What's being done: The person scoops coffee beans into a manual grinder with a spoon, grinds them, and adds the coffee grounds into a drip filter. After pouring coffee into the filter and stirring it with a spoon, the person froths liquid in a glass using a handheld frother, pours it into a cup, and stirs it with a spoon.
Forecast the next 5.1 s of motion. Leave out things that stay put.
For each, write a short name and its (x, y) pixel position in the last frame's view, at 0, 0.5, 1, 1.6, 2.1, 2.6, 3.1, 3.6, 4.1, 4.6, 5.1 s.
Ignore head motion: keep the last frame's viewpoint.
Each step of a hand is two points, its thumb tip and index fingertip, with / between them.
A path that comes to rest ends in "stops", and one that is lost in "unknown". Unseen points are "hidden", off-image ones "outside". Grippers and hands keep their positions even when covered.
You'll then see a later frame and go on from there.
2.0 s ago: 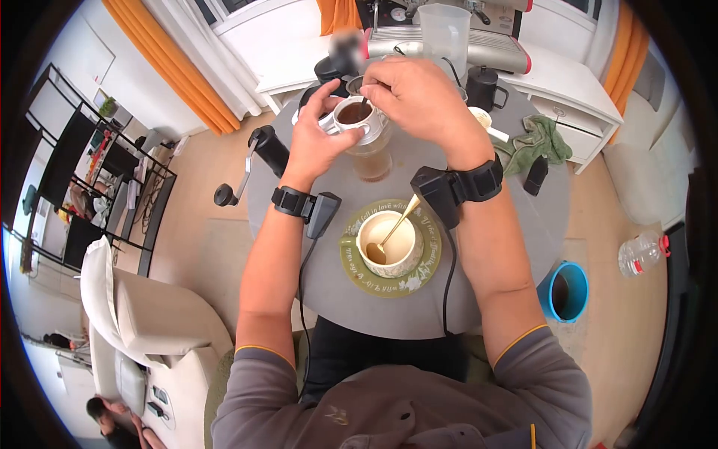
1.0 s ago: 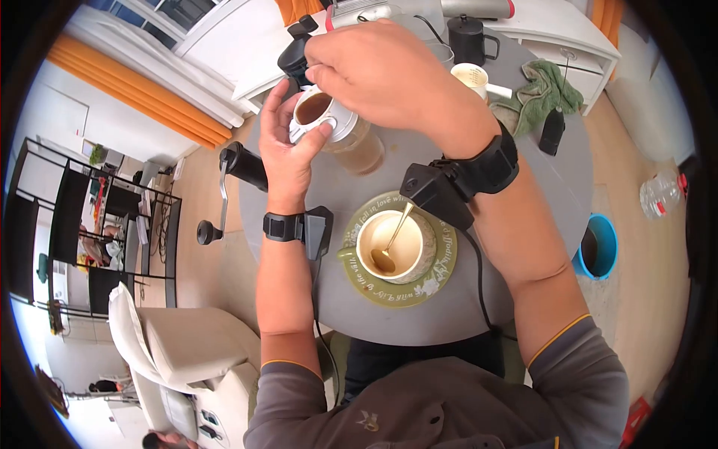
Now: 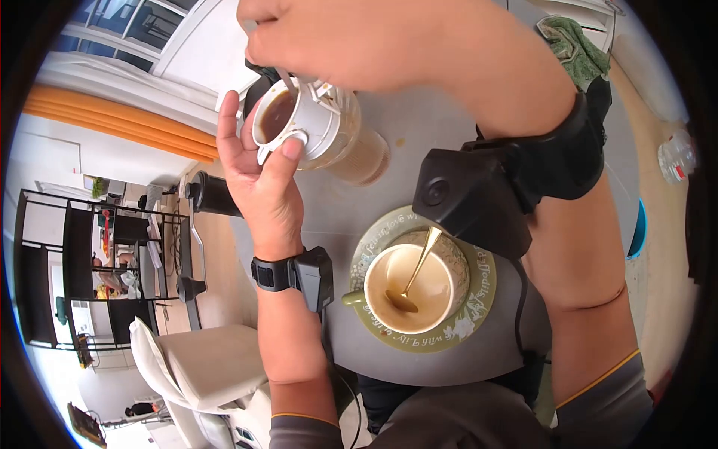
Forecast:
small silver stirring spoon: (285, 77) (280, 82) (282, 84) (266, 76) (283, 83) (289, 88) (284, 88) (294, 87) (277, 88) (259, 90) (261, 114)
right hand: (313, 56)/(319, 44) (353, 83)/(363, 69) (361, 94)/(383, 75) (345, 75)/(343, 51) (300, 61)/(315, 52) (293, 57)/(307, 60) (265, 62)/(301, 55) (275, 69)/(301, 63) (257, 75)/(284, 74) (256, 77)/(272, 73) (254, 101)/(274, 88)

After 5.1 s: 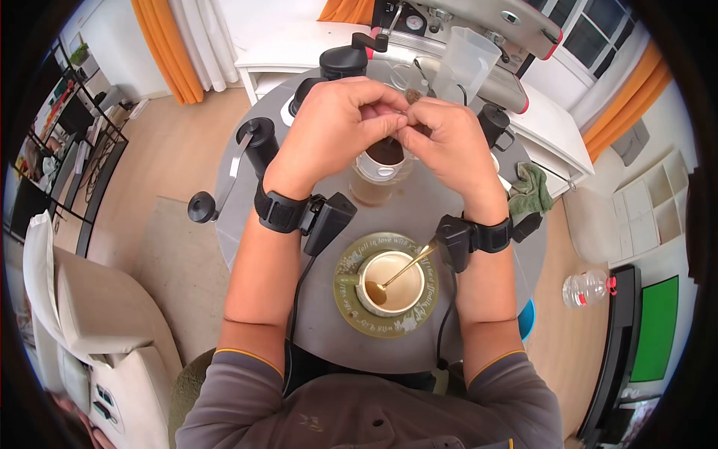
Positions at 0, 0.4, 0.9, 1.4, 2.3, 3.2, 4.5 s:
small silver stirring spoon: (394, 137) (387, 133) (378, 127) (392, 126) (387, 129) stops
left hand: (398, 124)/(400, 106) (392, 116)/(393, 103) (380, 104)/(378, 97) (392, 112)/(392, 102) (384, 114)/(384, 106) stops
right hand: (398, 129)/(405, 129) (436, 131)/(426, 110) (611, 403)/(625, 374) (618, 426)/(609, 417) (632, 402)/(622, 391) (640, 376)/(628, 364) (646, 337)/(630, 321)

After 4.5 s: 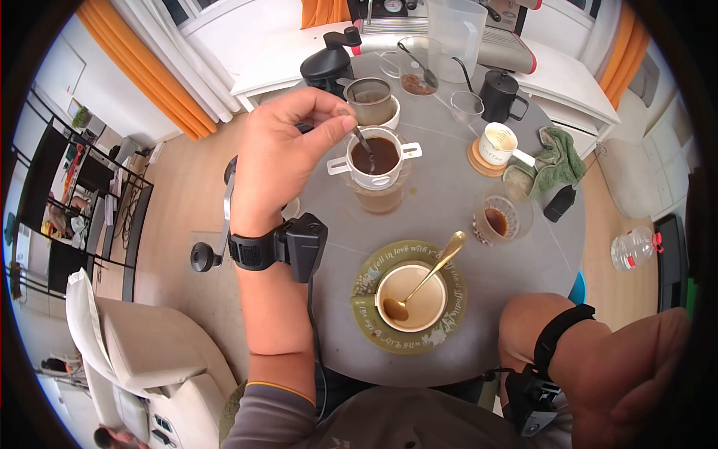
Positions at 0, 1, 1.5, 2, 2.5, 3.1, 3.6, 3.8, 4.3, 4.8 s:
small silver stirring spoon: (360, 137) (362, 138) (364, 139) (367, 145) (367, 146) (366, 139) (373, 144) (375, 146) (381, 151) (391, 140)
left hand: (349, 121)/(347, 112) (354, 126)/(351, 117) (356, 128)/(354, 118) (358, 132)/(357, 125) (363, 136)/(360, 127) (361, 128)/(359, 119) (369, 138)/(367, 130) (383, 145)/(381, 137) (349, 135)/(352, 115) (344, 120)/(341, 102)

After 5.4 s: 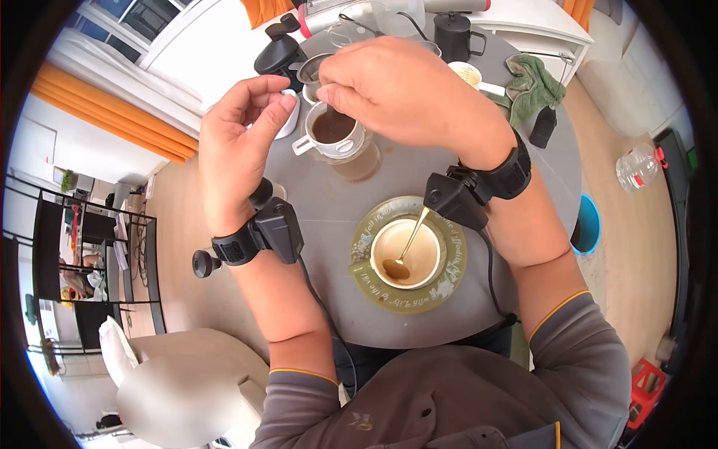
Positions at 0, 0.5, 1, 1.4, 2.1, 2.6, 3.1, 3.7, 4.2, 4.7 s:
left hand: (292, 98)/(286, 83) (298, 100)/(291, 84) (301, 99)/(294, 83) (303, 101)/(296, 83) (309, 107)/(301, 88) (319, 114)/(305, 88) stops
right hand: (330, 93)/(355, 92) (339, 94)/(359, 93) (334, 90)/(358, 92) (336, 90)/(350, 92) (343, 93)/(346, 94) (345, 98)/(347, 94) (342, 96)/(343, 92) (338, 106)/(340, 100) (347, 101)/(350, 95) (344, 104)/(349, 98)

